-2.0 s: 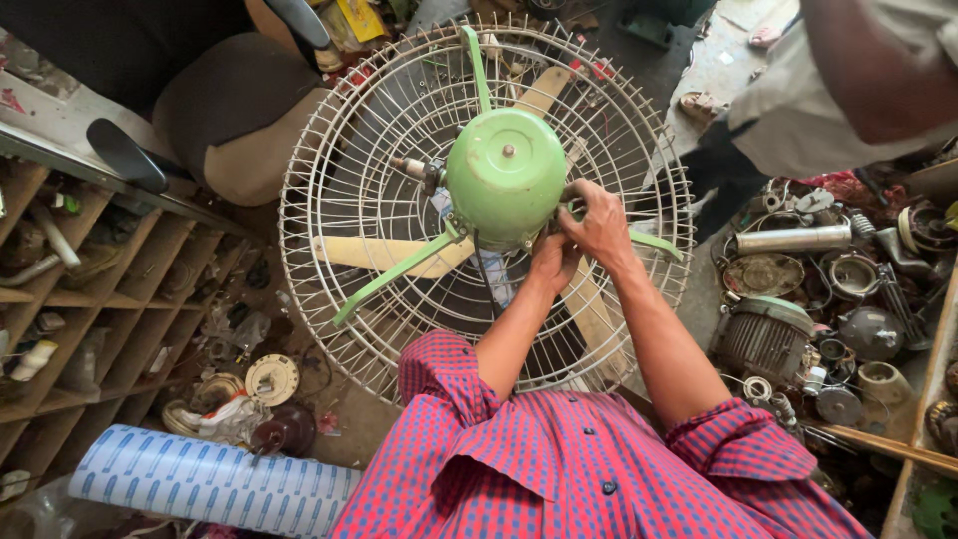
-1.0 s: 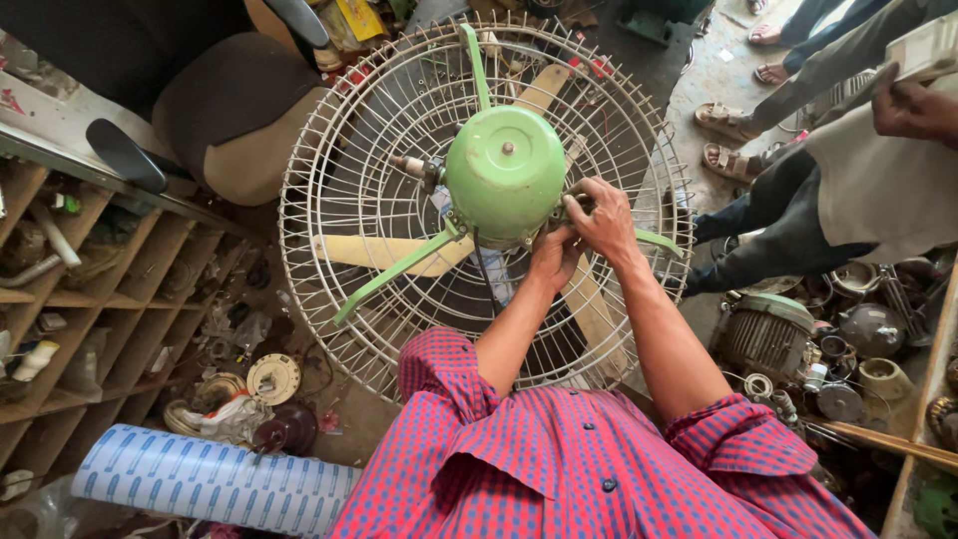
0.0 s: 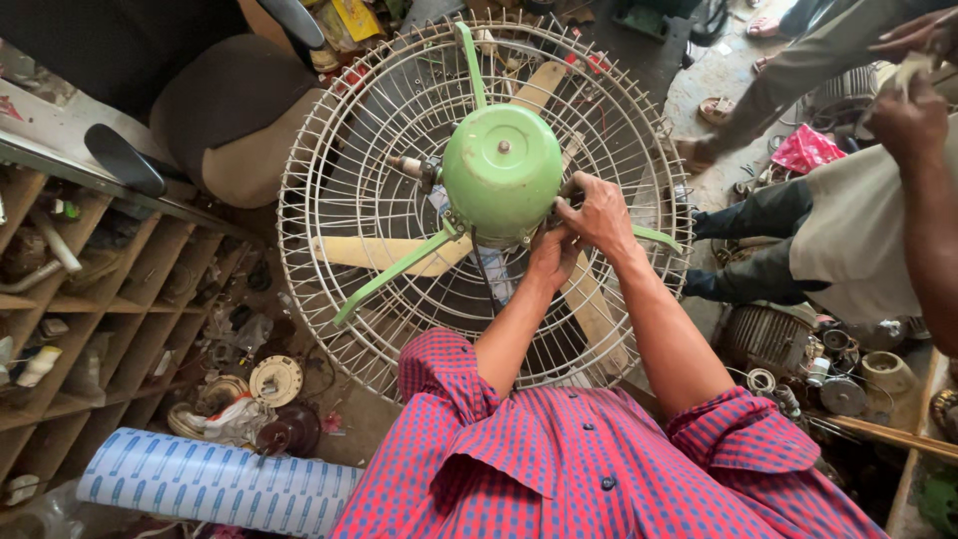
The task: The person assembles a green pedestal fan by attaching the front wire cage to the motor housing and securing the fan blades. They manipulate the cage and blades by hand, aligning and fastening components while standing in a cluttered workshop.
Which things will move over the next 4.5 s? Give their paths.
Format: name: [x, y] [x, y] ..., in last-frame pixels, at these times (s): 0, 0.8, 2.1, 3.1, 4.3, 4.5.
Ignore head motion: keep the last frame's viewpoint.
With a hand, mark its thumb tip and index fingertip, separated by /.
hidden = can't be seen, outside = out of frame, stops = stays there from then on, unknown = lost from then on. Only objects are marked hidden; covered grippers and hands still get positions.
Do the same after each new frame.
green pedestal fan with wire cage: [491, 199] [492, 199] [494, 194] [492, 198] [504, 230] [506, 232]
left hand: [574, 226]/[565, 202] [573, 221]/[566, 199] [573, 224]/[566, 200] [571, 224]/[574, 211] [396, 433]/[402, 416] [394, 425]/[397, 410]
right hand: [559, 202]/[568, 193] [561, 202]/[562, 193] [557, 201]/[565, 194] [559, 202]/[564, 192] [619, 359]/[613, 348] [624, 362]/[620, 348]

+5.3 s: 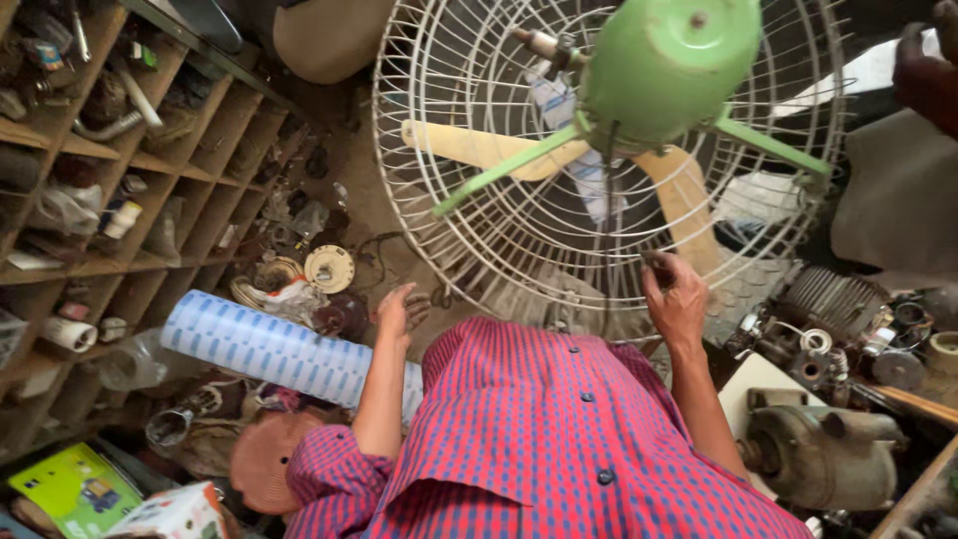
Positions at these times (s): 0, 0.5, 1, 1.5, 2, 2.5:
left hand: [408, 286]/[413, 286] [389, 251]/[395, 251] [369, 264]/[371, 263] [385, 263]/[385, 259] stops
right hand: [646, 267]/[651, 254] [616, 274]/[623, 261] [610, 275]/[614, 262] stops

